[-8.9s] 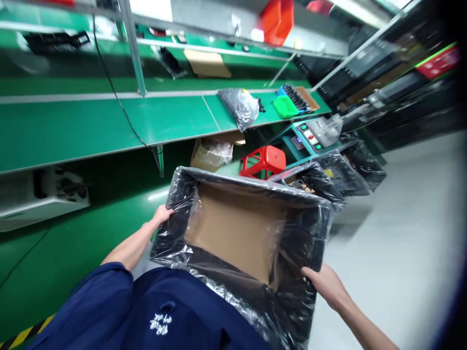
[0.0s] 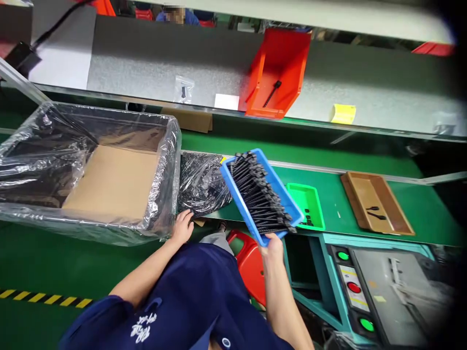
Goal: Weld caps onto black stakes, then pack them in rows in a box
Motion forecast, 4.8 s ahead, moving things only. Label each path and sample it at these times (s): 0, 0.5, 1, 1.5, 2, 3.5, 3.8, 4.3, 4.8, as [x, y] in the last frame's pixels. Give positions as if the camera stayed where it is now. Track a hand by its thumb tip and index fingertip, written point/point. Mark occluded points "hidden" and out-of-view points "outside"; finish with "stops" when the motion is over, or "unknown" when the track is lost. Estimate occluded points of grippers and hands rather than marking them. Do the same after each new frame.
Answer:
blue tray of black stakes: [260, 195] [215, 181] [216, 178] [218, 183] stops
bunch of black capped stakes: [269, 211] [223, 191] [224, 190] [226, 186] [228, 184] [231, 179] [226, 162] [119, 164] [88, 174]
left hand: [191, 222]/[194, 213] [189, 218]/[193, 205] [208, 194]/[210, 186] [216, 196]/[212, 179] [219, 195]/[219, 181] [233, 189]/[225, 171] [224, 179]/[209, 152] [124, 178]/[111, 160] [89, 180]/[89, 172]
right hand: [265, 231]/[270, 230] [222, 207]/[226, 209] [227, 209]/[232, 209] [221, 192]/[226, 193] [218, 191]/[223, 189] [226, 183]/[224, 177] [214, 175]/[214, 161] [104, 177]/[112, 166] [86, 175]/[84, 175]

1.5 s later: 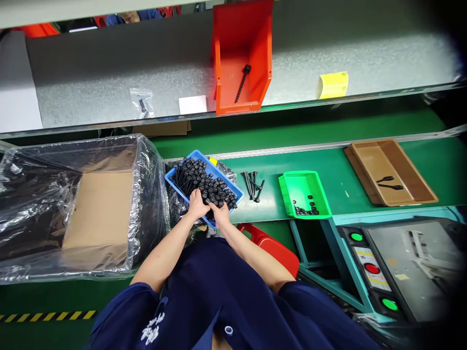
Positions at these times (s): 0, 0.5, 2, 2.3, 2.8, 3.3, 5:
bunch of black capped stakes: [215, 193] [216, 193] [214, 192] [194, 188] [81, 215] [64, 220] [100, 217]
left hand: [207, 206]/[201, 189] [209, 206]/[207, 191] [218, 203]/[207, 184] [197, 207]/[174, 180] [92, 226]/[76, 209] [66, 228]/[65, 218] unknown
right hand: [210, 203]/[217, 201] [206, 204]/[212, 199] [208, 200]/[207, 190] [184, 206]/[185, 185] [67, 234]/[77, 216] [64, 222]/[62, 222] [101, 217]/[102, 216]

